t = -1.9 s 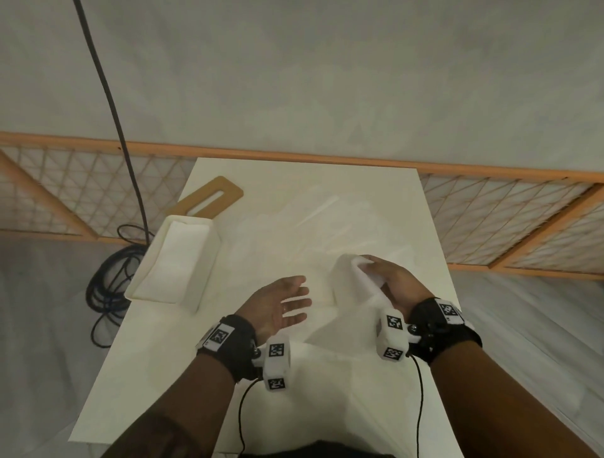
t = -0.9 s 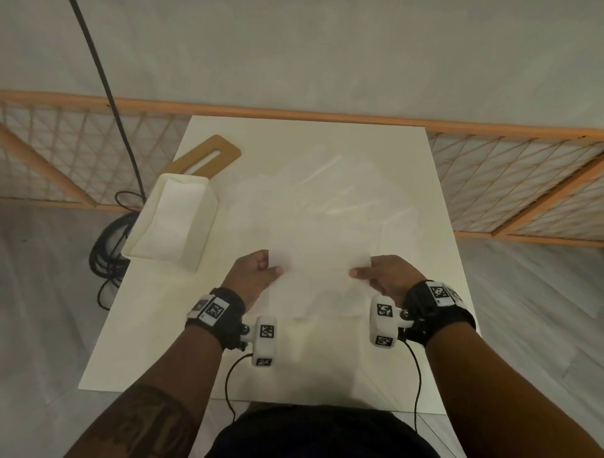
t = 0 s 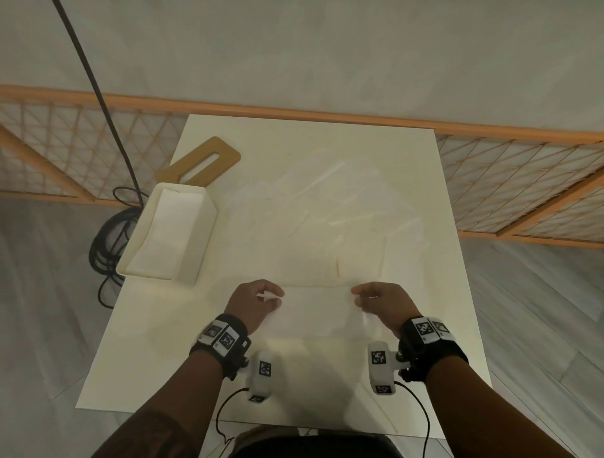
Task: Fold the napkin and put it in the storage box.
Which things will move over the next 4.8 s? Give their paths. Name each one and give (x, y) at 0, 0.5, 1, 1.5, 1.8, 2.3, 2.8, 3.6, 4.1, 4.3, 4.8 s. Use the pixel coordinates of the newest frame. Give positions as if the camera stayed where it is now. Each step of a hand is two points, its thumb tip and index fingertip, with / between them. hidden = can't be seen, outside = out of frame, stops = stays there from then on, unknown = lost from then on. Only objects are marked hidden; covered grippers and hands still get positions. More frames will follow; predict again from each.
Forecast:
white paper napkin: (316, 312) (314, 289) (309, 292) (309, 292) (309, 292) (309, 292) (309, 292) hidden hidden hidden hidden
white paper napkin: (276, 263) (276, 263) (269, 260) (265, 260) (295, 236) (326, 245) (323, 280) (323, 303) (320, 293) (316, 289) (316, 302)
white paper napkin: hidden hidden hidden hidden hidden hidden hidden (400, 274) (400, 274) (400, 274) (388, 273)
left hand: (280, 302)/(282, 298) (284, 293)/(283, 283) (255, 285)/(226, 270) (258, 259)/(265, 235) (283, 230)/(249, 202) (282, 245)/(290, 239) (276, 260)/(289, 271) (294, 302)/(290, 288) (286, 302)/(283, 286) (281, 299)/(282, 286) (281, 294)/(282, 281)
right hand: (356, 301)/(352, 294) (354, 288)/(352, 274) (327, 295)/(329, 275) (293, 255)/(312, 213) (317, 232)/(318, 230) (354, 249)/(348, 239) (363, 261)/(351, 268) (353, 296)/(352, 287) (356, 277)/(361, 275) (355, 280)/(374, 260) (367, 260)/(367, 260)

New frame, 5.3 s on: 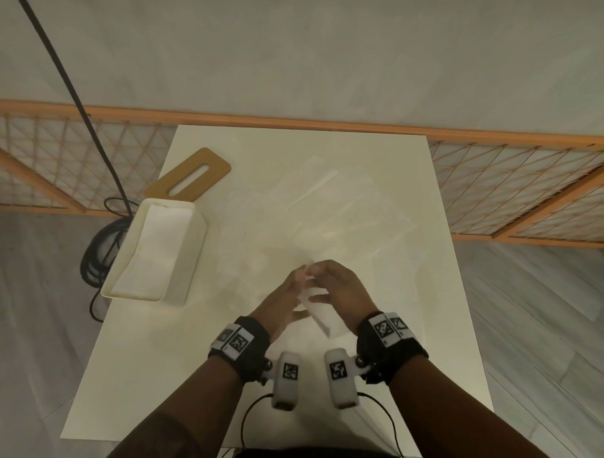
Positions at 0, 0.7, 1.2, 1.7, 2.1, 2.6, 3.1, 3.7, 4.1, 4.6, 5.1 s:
white paper napkin: (321, 304) (293, 284) (307, 291) (307, 316) (304, 322) (309, 330) stops
white paper napkin: hidden hidden hidden hidden hidden (359, 269) (357, 272) (364, 246) (306, 256) (323, 248) (330, 269)
left hand: (306, 267)/(321, 269) (272, 275)/(280, 264) (266, 292)/(273, 284) (268, 311)/(273, 307) (262, 321)/(273, 314) (273, 323)/(282, 293) (286, 322)/(285, 293) (284, 317)/(285, 291) (248, 234)/(287, 250) (274, 255)/(275, 233) (230, 257)/(239, 252)
right hand: (315, 270)/(309, 274) (327, 279)/(322, 281) (349, 289)/(339, 280) (341, 303)/(337, 300) (346, 319)/(338, 309) (346, 278)/(343, 250) (349, 264)/(352, 262) (387, 213)/(389, 211) (353, 239)/(350, 230) (382, 245)/(377, 232) (373, 287)/(363, 264)

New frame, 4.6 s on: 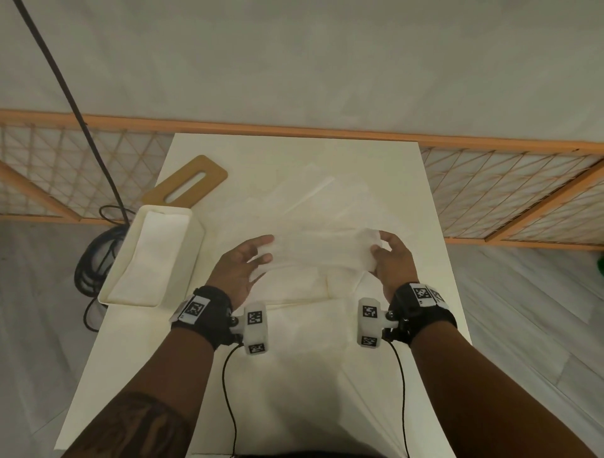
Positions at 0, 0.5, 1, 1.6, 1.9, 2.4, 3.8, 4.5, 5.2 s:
white paper napkin: (319, 251) (327, 272) (330, 273) (311, 274) (309, 285) (308, 294) (303, 313) (305, 329) (306, 333)
left hand: (271, 259)/(272, 238) (228, 262)/(236, 257) (290, 262)/(283, 299) (280, 276)/(282, 265) (273, 286)/(278, 275) (268, 269)/(276, 279) (267, 313)/(272, 296) (270, 333)/(276, 309) (257, 288)/(231, 273)
right hand: (377, 248)/(372, 235) (369, 289)/(358, 267) (364, 279)/(346, 265) (347, 276)/(340, 263) (350, 284)/(343, 282) (351, 269)/(337, 272) (342, 299)/(333, 291) (340, 319)/(332, 303) (337, 311)/(335, 302)

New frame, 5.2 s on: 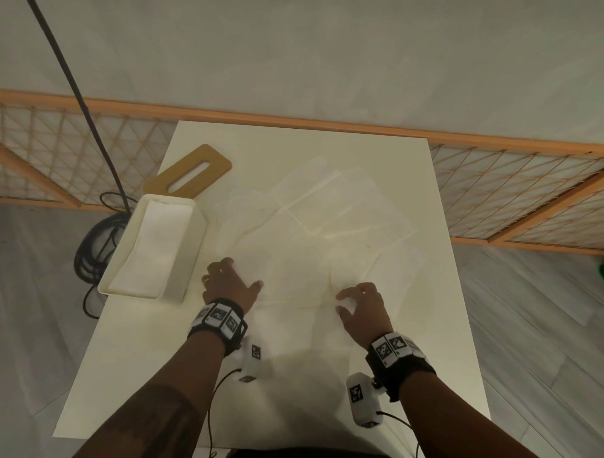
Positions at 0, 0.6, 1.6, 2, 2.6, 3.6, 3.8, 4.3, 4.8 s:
white paper napkin: (264, 260) (277, 245) (320, 290) (313, 283) (313, 278) (312, 282) (311, 284) (306, 320) (307, 325)
left hand: (260, 283)/(233, 267) (268, 238)/(262, 235) (301, 262)/(300, 254) (287, 269)/(282, 252) (276, 253)/(279, 258) (272, 259)/(273, 257) (272, 276)/(274, 257) (267, 326)/(279, 308) (263, 333)/(284, 299)
right hand: (340, 308)/(338, 299) (337, 262)/(333, 260) (347, 267)/(345, 269) (346, 276)/(348, 266) (346, 264)/(350, 257) (357, 264)/(358, 254) (357, 267)/(350, 273) (345, 321)/(334, 303) (337, 321)/(333, 307)

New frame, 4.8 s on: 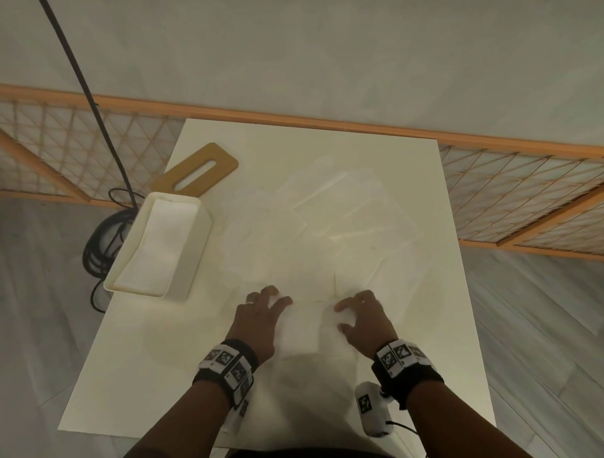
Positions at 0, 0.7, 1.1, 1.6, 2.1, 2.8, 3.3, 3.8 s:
white paper napkin: (316, 255) (301, 261) (308, 246) (317, 272) (316, 277) (310, 308) (307, 330) (305, 349)
left hand: (265, 335)/(288, 301) (266, 336)/(288, 300) (287, 277)/(276, 276) (291, 262)/(290, 250) (265, 258)/(279, 247) (271, 294)/(275, 291) (264, 327)/(271, 321) (299, 343)/(300, 305)
right hand: (340, 324)/(337, 309) (322, 249)/(325, 248) (343, 254)/(331, 245) (375, 242)/(344, 249) (356, 266)/(347, 254) (357, 285)/(355, 277) (345, 318)/(347, 301) (323, 281)/(337, 276)

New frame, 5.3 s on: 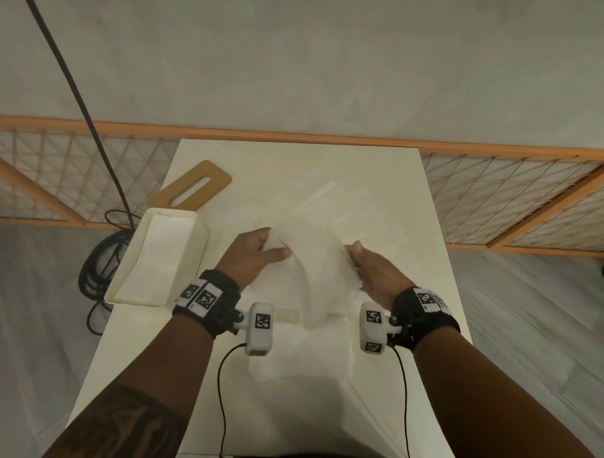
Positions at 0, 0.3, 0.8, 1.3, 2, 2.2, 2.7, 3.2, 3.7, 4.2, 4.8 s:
white paper napkin: (314, 264) (301, 285) (299, 287) (311, 299) (303, 342) (302, 343) (316, 339) stops
white paper napkin: hidden hidden hidden hidden (380, 281) (380, 281) (380, 281) (367, 272) (315, 275) (298, 289) (308, 318)
left hand: (287, 252)/(289, 242) (268, 266)/(270, 257) (263, 282)/(267, 268) (269, 288)/(274, 283) (261, 334)/(269, 333) (259, 343)/(267, 340) (296, 350)/(298, 330) (300, 341)/(298, 326) (315, 258)/(332, 273) (276, 279)/(290, 276) (263, 311)/(273, 304)
right hand: (352, 237)/(331, 252) (335, 266)/(327, 271) (332, 280)/(327, 277) (345, 286)/(338, 280) (346, 338)/(336, 333) (346, 338)/(334, 337) (357, 279)/(377, 279) (368, 276)/(370, 280) (316, 276)/(309, 289) (332, 290)/(326, 292) (362, 314)/(346, 315)

